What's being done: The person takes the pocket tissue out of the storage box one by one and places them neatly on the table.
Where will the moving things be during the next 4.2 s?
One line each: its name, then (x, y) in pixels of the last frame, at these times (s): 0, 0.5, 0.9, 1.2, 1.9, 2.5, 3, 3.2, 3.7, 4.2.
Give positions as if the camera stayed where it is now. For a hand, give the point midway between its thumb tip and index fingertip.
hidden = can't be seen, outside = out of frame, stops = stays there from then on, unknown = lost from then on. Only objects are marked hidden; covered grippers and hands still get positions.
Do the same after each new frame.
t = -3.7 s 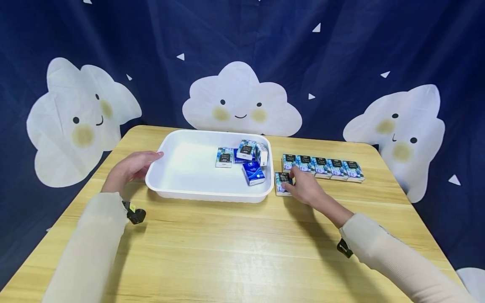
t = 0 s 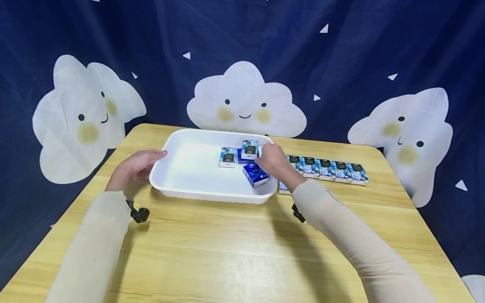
light blue floral tissue pack: (261, 153) (261, 153) (261, 152) (265, 162) (265, 162) (266, 160) (288, 150) (296, 156) (307, 174) (308, 181)
right hand: (259, 159) (261, 159) (261, 160) (265, 154) (265, 156) (269, 158) (293, 147) (301, 153) (313, 173) (308, 183)

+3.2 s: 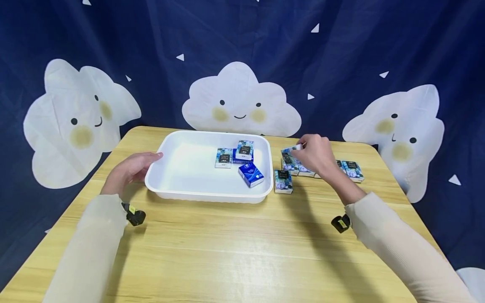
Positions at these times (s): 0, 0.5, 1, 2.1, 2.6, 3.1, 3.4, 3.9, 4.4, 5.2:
light blue floral tissue pack: (291, 155) (302, 172) (303, 179) (302, 188) (302, 186) (300, 183) stops
right hand: (296, 151) (308, 171) (304, 182) (303, 185) (302, 182) (299, 180) (299, 180) (299, 180) (297, 167) (252, 148)

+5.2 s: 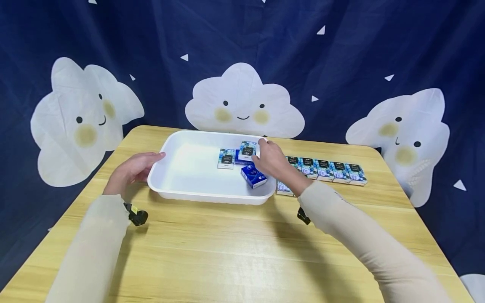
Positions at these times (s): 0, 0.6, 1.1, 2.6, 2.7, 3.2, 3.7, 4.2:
light blue floral tissue pack: (248, 151) (244, 150) (245, 149) (244, 162) (244, 162) (244, 160) (268, 148) (296, 159)
right hand: (255, 149) (239, 149) (240, 148) (245, 174) (245, 172) (248, 170) (272, 157) (304, 167)

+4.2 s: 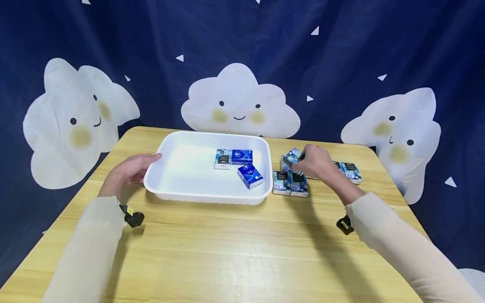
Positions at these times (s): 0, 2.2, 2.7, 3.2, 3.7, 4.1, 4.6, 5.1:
light blue floral tissue pack: (293, 158) hidden (318, 191) (318, 188) (316, 187) stops

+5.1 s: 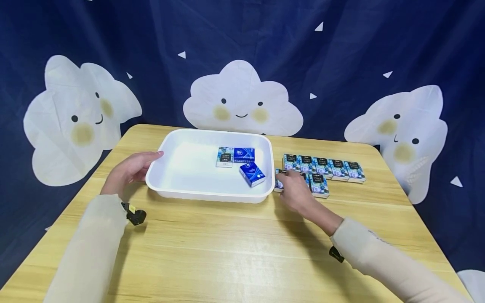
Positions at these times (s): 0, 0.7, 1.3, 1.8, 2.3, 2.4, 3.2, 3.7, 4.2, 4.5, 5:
light blue floral tissue pack: (224, 157) (224, 157) (224, 157) (224, 157) (224, 157) (224, 157) (223, 157) (223, 168) (217, 179) (219, 180) (221, 180)
right hand: (281, 184) (282, 186) (281, 164) (248, 159) (225, 158) (221, 158) (208, 167) (208, 180) (212, 173) (216, 179) (221, 178)

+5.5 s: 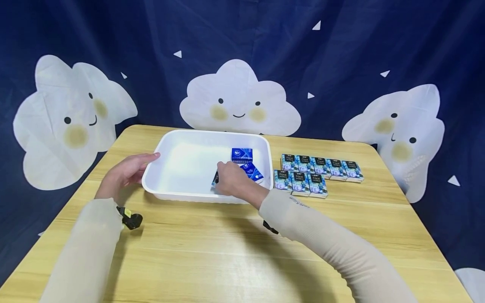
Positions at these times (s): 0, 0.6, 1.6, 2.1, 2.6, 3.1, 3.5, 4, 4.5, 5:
light blue floral tissue pack: (218, 179) (227, 164) (303, 149) (332, 173) (338, 187) stops
right hand: (219, 181) (226, 167) (301, 151) (329, 172) (335, 186) (336, 186) (338, 188) (338, 188) (339, 187) (334, 177)

